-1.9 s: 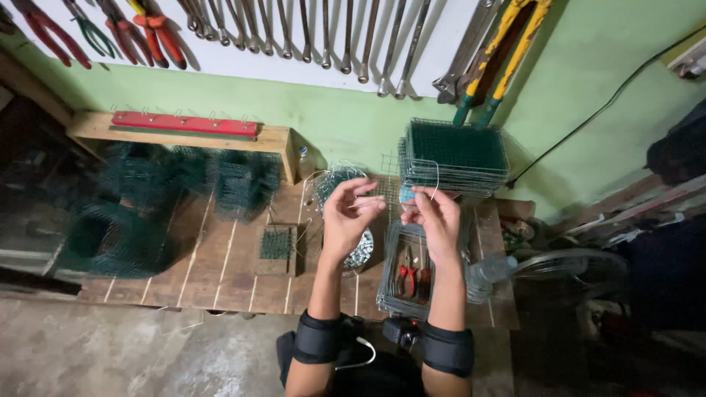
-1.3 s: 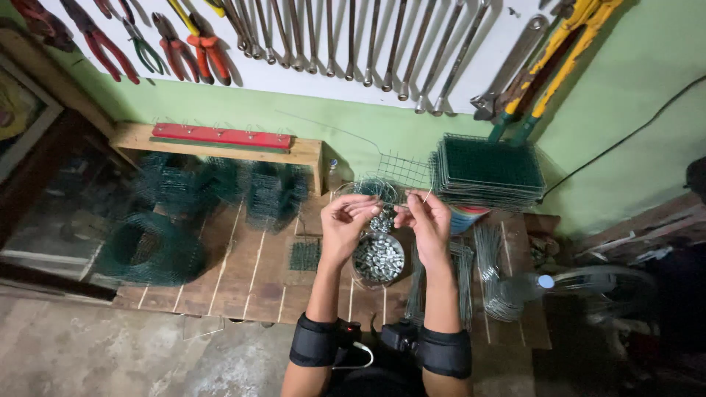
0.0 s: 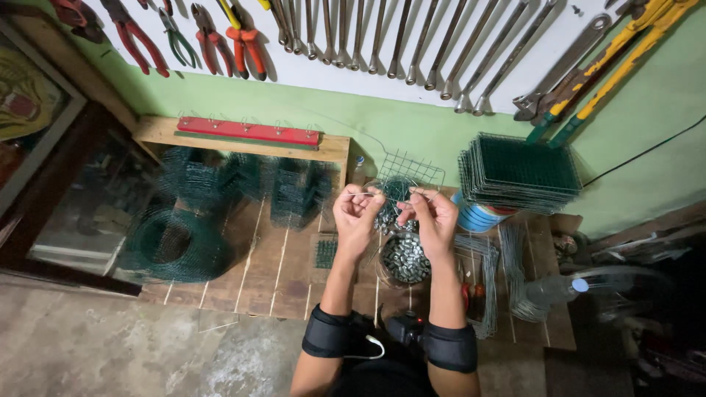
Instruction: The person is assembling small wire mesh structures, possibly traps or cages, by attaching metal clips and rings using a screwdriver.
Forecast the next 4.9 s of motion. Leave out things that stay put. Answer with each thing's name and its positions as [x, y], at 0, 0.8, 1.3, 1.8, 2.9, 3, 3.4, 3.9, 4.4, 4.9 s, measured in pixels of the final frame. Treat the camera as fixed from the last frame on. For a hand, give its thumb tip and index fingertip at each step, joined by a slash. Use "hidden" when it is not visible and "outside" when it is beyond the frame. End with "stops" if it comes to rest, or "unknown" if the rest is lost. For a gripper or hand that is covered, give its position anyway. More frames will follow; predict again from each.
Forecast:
left hand: [380, 199]/[366, 198] [374, 202]/[359, 201] [372, 197]/[358, 203] [377, 196]/[357, 176] [385, 199]/[366, 214] [387, 200]/[366, 214] [390, 198]/[371, 218] [387, 197]/[368, 216] [383, 195]/[371, 204] [380, 193]/[369, 207]
right hand: [416, 196]/[409, 191] [415, 196]/[411, 185] [409, 197]/[405, 185] [419, 191]/[430, 170] [414, 199]/[442, 170] [416, 200]/[443, 173] [416, 201]/[444, 175] [416, 199]/[441, 172] [415, 198]/[437, 169] [416, 200]/[435, 173]

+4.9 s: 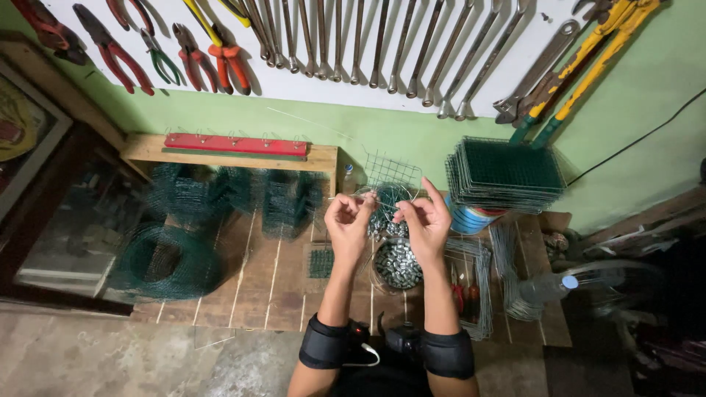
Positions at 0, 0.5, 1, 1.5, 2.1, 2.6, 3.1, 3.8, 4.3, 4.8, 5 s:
left hand: [368, 199]/[357, 212] [379, 208]/[375, 187] [379, 212]/[372, 186] [377, 203]/[370, 189] [372, 201]/[370, 189] [373, 206]/[370, 193] [389, 217]/[383, 188] [385, 213]/[379, 197] stops
right hand: [404, 204]/[421, 177] [406, 203]/[422, 177] [402, 206]/[417, 180] [396, 209]/[409, 185] [397, 208]/[407, 185] [395, 209]/[406, 186] [408, 206]/[412, 187] [400, 210]/[404, 193] stops

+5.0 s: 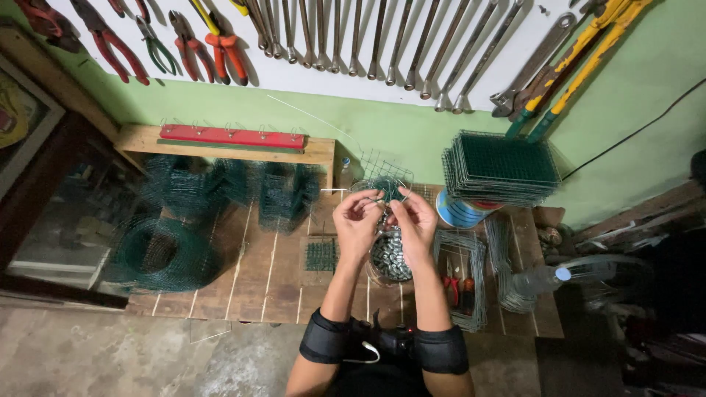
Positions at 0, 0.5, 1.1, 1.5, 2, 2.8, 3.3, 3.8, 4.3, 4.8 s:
small wire mesh panel with bent wire frame: [384, 174] [386, 177] [396, 193] [397, 194] [397, 196] [398, 203] [398, 204] [396, 202] [392, 201] [392, 206]
left hand: [379, 205]/[376, 192] [382, 201]/[377, 181] [384, 208]/[376, 178] [381, 208]/[381, 190] [379, 208]/[381, 191] [386, 216]/[394, 194] [391, 213]/[395, 193] [379, 200]/[372, 198] [375, 198]/[365, 189] [380, 203]/[370, 191]
right hand: [394, 205]/[398, 189] [395, 207]/[397, 198] [407, 226]/[419, 191] [402, 223]/[417, 204] [400, 224]/[413, 212] [427, 200]/[433, 181] [421, 201]/[427, 190] [421, 201]/[434, 195] [416, 203]/[429, 195] [407, 213]/[413, 206]

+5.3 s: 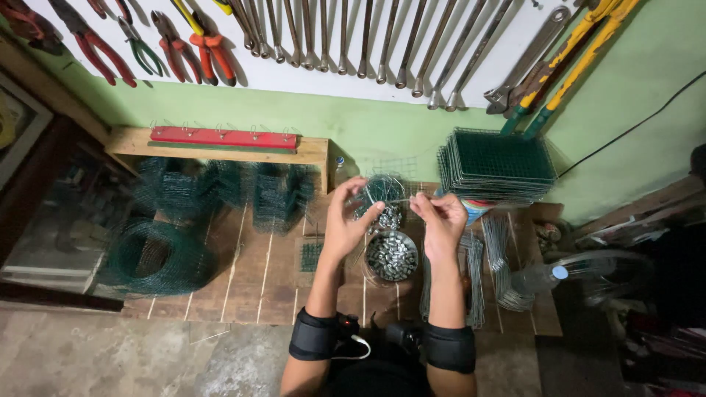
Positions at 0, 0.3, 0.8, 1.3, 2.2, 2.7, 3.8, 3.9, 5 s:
small wire mesh panel with bent wire frame: [393, 183] [397, 172] [390, 176] [389, 176] [390, 180] [385, 179] [381, 186] [376, 202] [372, 182]
left hand: [380, 205]/[365, 184] [380, 202]/[379, 187] [373, 204]/[371, 185] [374, 204]/[369, 196] [368, 200]/[361, 204] [364, 197]/[354, 208] [372, 209]/[357, 177] [375, 215]/[362, 181] [366, 204]/[354, 176]
right hand: [421, 197]/[432, 204] [423, 198]/[435, 206] [416, 199]/[429, 208] [414, 202]/[428, 210] [409, 206]/[424, 214] [406, 206]/[421, 213] [408, 207]/[421, 214] [404, 213]/[417, 218] [414, 199]/[413, 191]

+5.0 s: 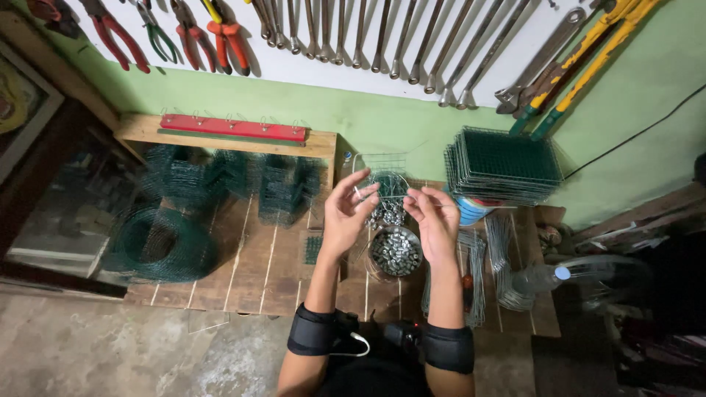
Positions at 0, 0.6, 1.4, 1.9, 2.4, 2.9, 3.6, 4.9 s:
small wire mesh panel with bent wire frame: [383, 178] [384, 174] [377, 185] [371, 193] [371, 193] [358, 189] [330, 187] [328, 184]
left hand: [376, 199]/[365, 171] [378, 204]/[371, 175] [371, 207]/[365, 189] [365, 212]/[357, 204] [365, 215]/[361, 200] [368, 223]/[363, 194] [338, 214]/[333, 192] [338, 216]/[328, 186]
right hand: [423, 197]/[423, 189] [424, 199]/[425, 192] [414, 211]/[415, 207] [409, 220]/[409, 216] [413, 219]/[413, 213] [398, 216]/[399, 208] [370, 217]/[369, 211] [369, 213]/[368, 204]

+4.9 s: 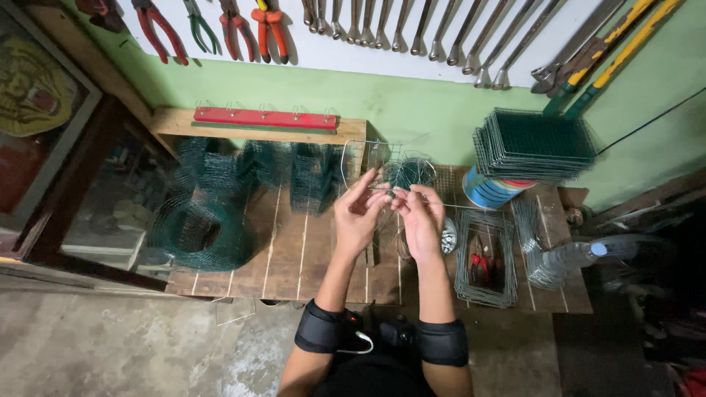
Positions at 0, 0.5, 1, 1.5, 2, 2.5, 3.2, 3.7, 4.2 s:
small wire mesh panel with bent wire frame: [373, 168] [365, 169] [360, 171] [357, 172] [359, 173] [358, 172] [383, 184] [380, 188] [380, 200]
left hand: [385, 198]/[374, 169] [378, 192]/[368, 172] [365, 197]/[367, 175] [365, 195]/[365, 176] [371, 199]/[368, 179] [371, 195]/[363, 176] [358, 189]/[334, 153] [363, 193]/[352, 168] [346, 184]/[379, 172]
right hand: [414, 195]/[412, 186] [400, 196]/[402, 189] [399, 198]/[399, 189] [397, 199]/[397, 191] [400, 202]/[400, 194] [396, 203]/[396, 195] [421, 191]/[427, 175] [412, 188]/[410, 183] [406, 198]/[417, 172]

